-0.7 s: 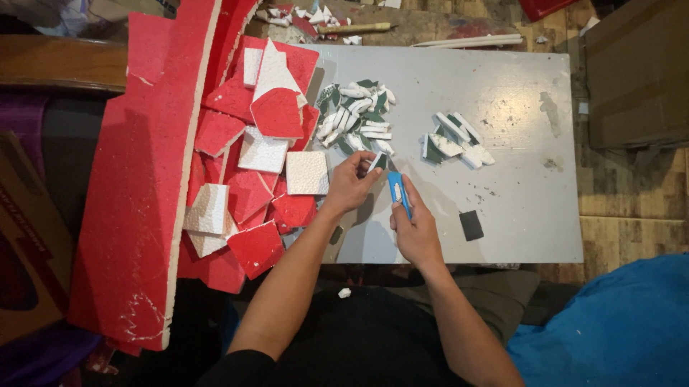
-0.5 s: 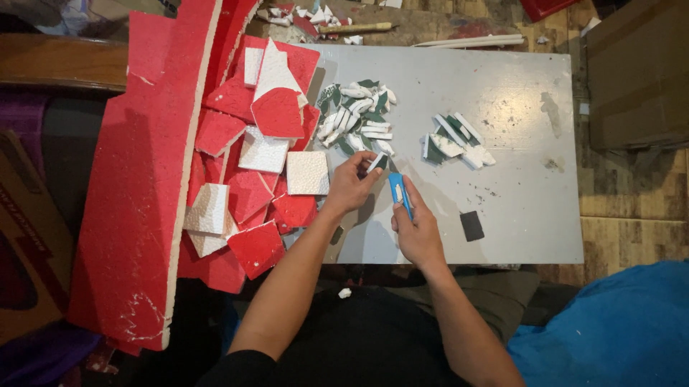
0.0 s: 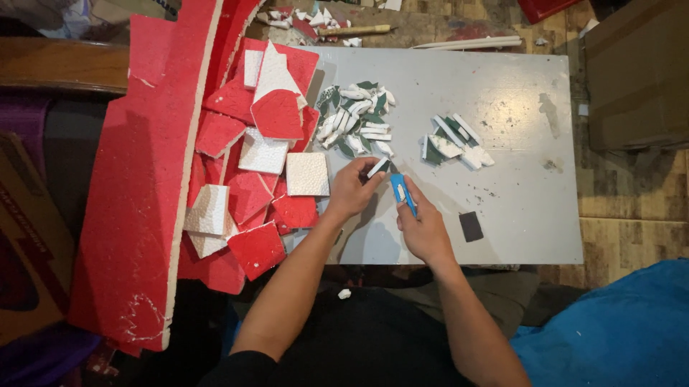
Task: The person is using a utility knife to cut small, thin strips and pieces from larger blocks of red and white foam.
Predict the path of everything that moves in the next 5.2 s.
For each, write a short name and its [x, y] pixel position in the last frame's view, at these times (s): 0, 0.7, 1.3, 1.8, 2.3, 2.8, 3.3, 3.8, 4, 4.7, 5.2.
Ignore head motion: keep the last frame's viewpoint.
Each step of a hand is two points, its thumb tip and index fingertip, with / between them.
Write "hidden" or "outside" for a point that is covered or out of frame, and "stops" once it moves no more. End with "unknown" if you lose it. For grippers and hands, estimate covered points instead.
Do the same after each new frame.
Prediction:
blue utility knife: [402, 193] [401, 196] [392, 203] [390, 204] [391, 209] [394, 204] [392, 207] [394, 211] [397, 207] [389, 208] [388, 210]
right hand: [404, 204]/[406, 181] [403, 211]/[404, 188] [394, 201]/[395, 181] [392, 202]/[394, 183] [393, 208]/[395, 187] [395, 200]/[396, 182] [394, 203]/[396, 184] [396, 209]/[397, 186] [398, 203]/[398, 184] [389, 203]/[390, 181] [388, 206]/[391, 185]

